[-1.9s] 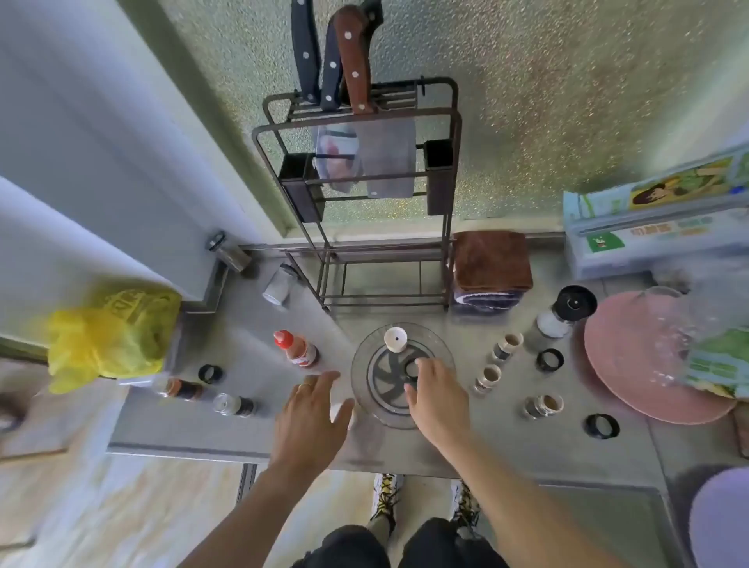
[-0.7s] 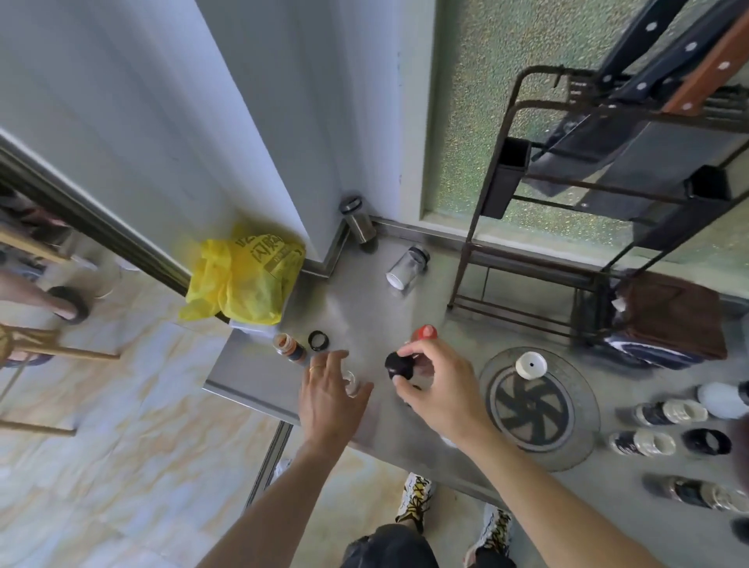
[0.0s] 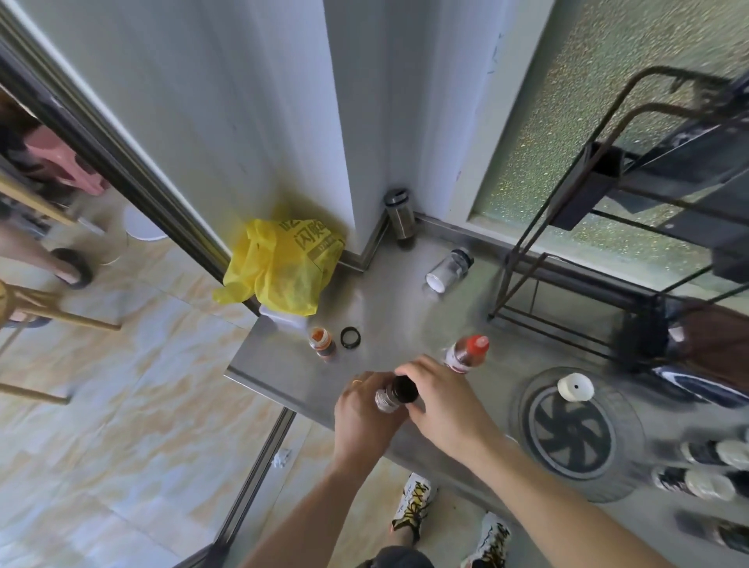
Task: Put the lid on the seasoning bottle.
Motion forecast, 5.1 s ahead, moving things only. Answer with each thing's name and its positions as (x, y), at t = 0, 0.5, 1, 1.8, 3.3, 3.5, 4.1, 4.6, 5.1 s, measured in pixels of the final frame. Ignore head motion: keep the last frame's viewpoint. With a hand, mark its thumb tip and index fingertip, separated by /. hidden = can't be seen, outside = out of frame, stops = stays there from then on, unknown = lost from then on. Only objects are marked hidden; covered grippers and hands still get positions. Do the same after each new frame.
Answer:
black bottle cap: (405, 389) (448, 386) (452, 393) (420, 396) hidden (414, 387) stops
small herb jar with black label: (389, 398) (417, 395) (419, 399) (400, 404) (408, 395) stops
small jar of red spice: (322, 341) (322, 341) (322, 341) (322, 341) (329, 346) (362, 335) (570, 326) (637, 382) (632, 398)
black bottle cap: (350, 337) (350, 337) (350, 337) (350, 337) (363, 332) (405, 317) (689, 323) outside (744, 414)
left hand: (402, 404)/(399, 383) (447, 406)/(443, 377) (442, 412)/(445, 384) (417, 410)/(425, 387) (336, 345)/(324, 329) (375, 342)/(366, 315) (604, 360)/(604, 312) (695, 423)/(682, 372) (692, 446)/(676, 392)
right hand: (409, 396)/(397, 372) (431, 394)/(451, 376) (443, 393)/(458, 381) (407, 400)/(430, 385) (365, 344)/(357, 321) (391, 330)/(411, 311) (699, 360)/(699, 294) outside outside

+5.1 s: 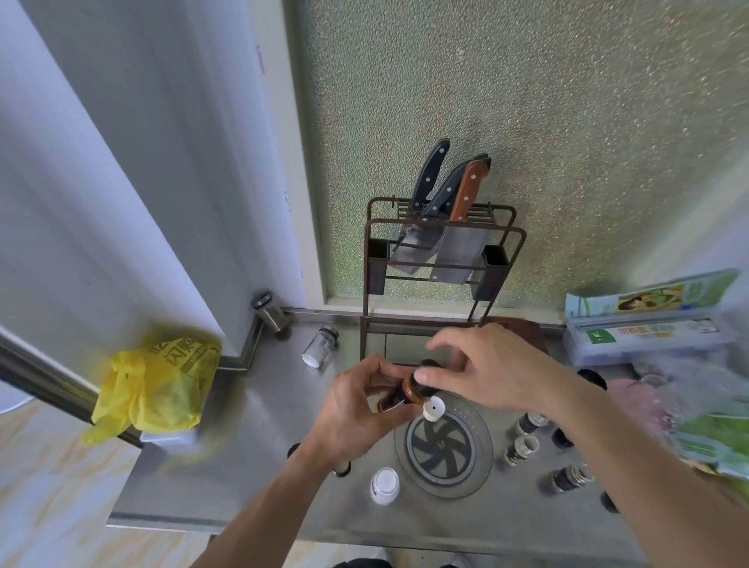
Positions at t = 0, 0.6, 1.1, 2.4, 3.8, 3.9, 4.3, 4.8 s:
small jar of red spice: (401, 394) (396, 398) (378, 398) (385, 409) stops
black bottle cap: (427, 378) (419, 386) (391, 388) (386, 394) stops
glass bottle of white seasoning: (385, 485) (385, 485) (385, 485) (390, 478) (398, 429) (399, 431) (399, 421) (412, 420)
cream bottle lid: (433, 408) (433, 408) hidden (430, 405) (428, 411) (430, 412) (429, 401) (447, 399)
left hand: (419, 408)/(404, 379) (412, 417)/(390, 390) (382, 428)/(368, 385) (398, 488)/(391, 457) (416, 457)/(405, 408) (412, 457)/(411, 409) (397, 400)/(425, 414) (416, 411)/(433, 406)
right hand: (417, 371)/(430, 362) (418, 405)/(407, 368) (382, 396)/(390, 377) (422, 415)/(431, 393) (436, 427)/(413, 400) (438, 425)/(415, 400) (434, 421)/(419, 383) (435, 403)/(445, 392)

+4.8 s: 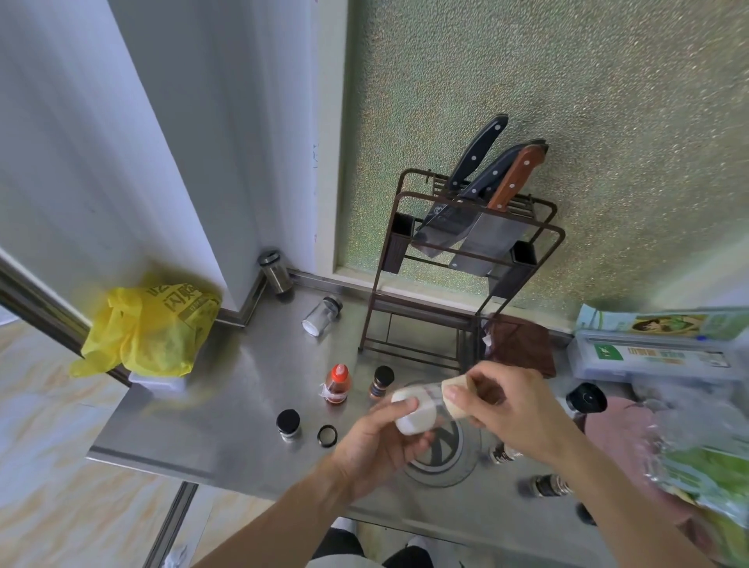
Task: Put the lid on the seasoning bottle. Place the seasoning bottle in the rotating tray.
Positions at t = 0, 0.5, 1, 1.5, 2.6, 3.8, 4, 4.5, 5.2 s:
glass bottle of white seasoning: (415, 409) (412, 422) (394, 442) (357, 442) (362, 452) stops
cream bottle lid: (459, 396) (449, 409) (431, 429) (369, 435) (368, 444) stops
black bottle cap: (326, 436) (326, 436) (326, 436) (326, 436) (422, 517) (601, 514) (605, 511) (581, 515) (568, 512)
small spice jar with black label: (550, 485) (550, 485) (550, 485) (550, 485) (550, 485) (571, 509) (578, 508) (547, 511) (533, 509)
left hand: (425, 403)/(440, 399) (419, 425)/(428, 401) (401, 445)/(408, 422) (322, 452)/(324, 441) (442, 533)/(432, 512) (588, 523)/(594, 514) (625, 534)/(607, 507) (579, 534)/(571, 507) (560, 529)/(550, 506)
right hand: (448, 398)/(458, 388) (436, 417)/(455, 407) (418, 446)/(423, 418) (363, 438)/(371, 411) (436, 511)/(437, 517) (620, 533)/(601, 498) (605, 513)/(609, 499) (584, 515)/(590, 501) (569, 525)/(573, 500)

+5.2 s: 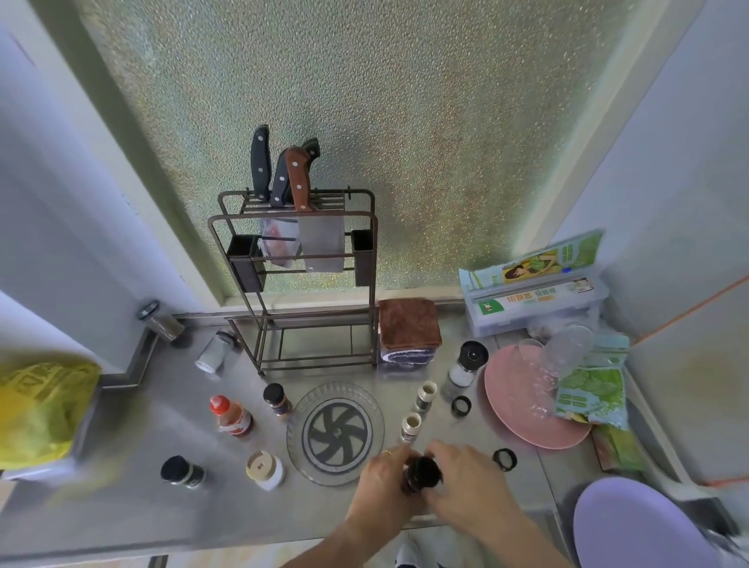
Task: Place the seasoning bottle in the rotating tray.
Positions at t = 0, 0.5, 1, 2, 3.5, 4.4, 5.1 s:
black bottle cap: (427, 472) (411, 461) stops
small spice jar with black label: (411, 427) (411, 427) (411, 427) (414, 423) (427, 412) (429, 423) (452, 442)
black bottle cap: (504, 459) (504, 459) (504, 459) (489, 455) (457, 406) (461, 411) (462, 436)
left hand: (423, 490)/(420, 470) (416, 475)/(413, 461) (409, 471)/(408, 453) (421, 422)/(423, 408) (445, 435)/(447, 398) (456, 438)/(450, 406) (434, 413)/(432, 387)
right hand: (419, 484)/(429, 459) (401, 469)/(416, 455) (440, 469)/(443, 454) (491, 455)/(491, 440) (443, 422)/(450, 391) (457, 431)/(455, 401) (456, 436)/(466, 419)

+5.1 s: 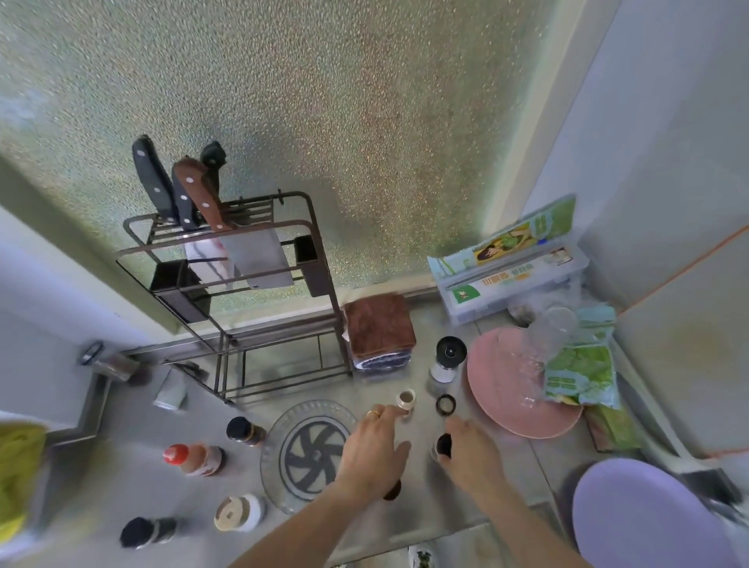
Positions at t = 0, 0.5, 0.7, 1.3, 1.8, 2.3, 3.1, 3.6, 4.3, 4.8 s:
small jar of tan spice: (405, 403) (407, 398) (407, 399) (398, 380) (359, 371) (292, 409) (295, 412) (319, 403) (422, 409) (426, 422)
black bottle cap: (446, 404) (445, 402) (441, 408) (447, 361) (388, 332) (324, 378) (313, 399) (331, 387) (427, 395) (429, 409)
left hand: (409, 435)/(405, 403) (410, 405)/(407, 375) (411, 403)/(411, 376) (414, 389)/(407, 374) (369, 383)/(353, 347) (303, 434)/(278, 386) (294, 440)/(269, 395) (320, 419)/(301, 381) (392, 412)/(384, 383) (407, 429)/(400, 410)
right hand: (438, 450)/(448, 428) (452, 398)/(446, 386) (450, 408)/(437, 392) (440, 356)/(435, 349) (399, 365)/(364, 329) (315, 413)/(285, 382) (265, 422)/(294, 408) (308, 424)/(302, 393) (425, 401)/(426, 386) (429, 416)/(436, 403)

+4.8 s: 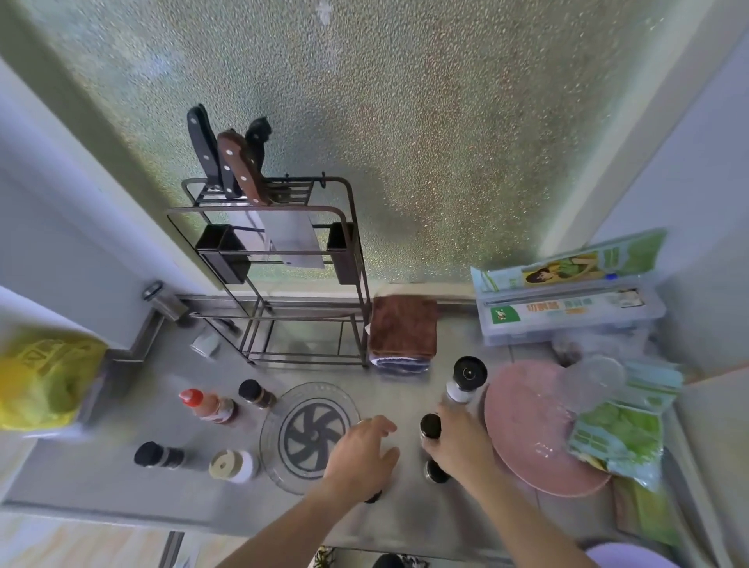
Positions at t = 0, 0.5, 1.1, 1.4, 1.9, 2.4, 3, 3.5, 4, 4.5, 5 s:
salt grinder with black top: (466, 379) (463, 377) (427, 370) (322, 392) (298, 393) stops
sauce bottle with red cap: (208, 405) (208, 405) (208, 405) (208, 405) (208, 405) (208, 405) (206, 405) (270, 409) (247, 398) (243, 387) (243, 387)
left hand: (396, 441)/(396, 419) (408, 427)/(407, 411) (411, 378)/(412, 370) (298, 402)/(303, 388) (266, 417)/(280, 390) (144, 372)/(160, 365) (154, 366)/(179, 390) (244, 401)/(258, 412) (155, 344)/(163, 351) (163, 293)/(152, 307) (162, 309)/(144, 308)
right hand: (426, 433)/(438, 422) (453, 390)/(473, 364) (409, 387)/(430, 356) (303, 411)/(319, 377) (281, 408)/(294, 382) (189, 406)/(200, 376) (177, 420)/(189, 387) (249, 410)/(264, 395) (225, 431)/(213, 409) (175, 328)/(200, 311) (189, 334)/(220, 312)

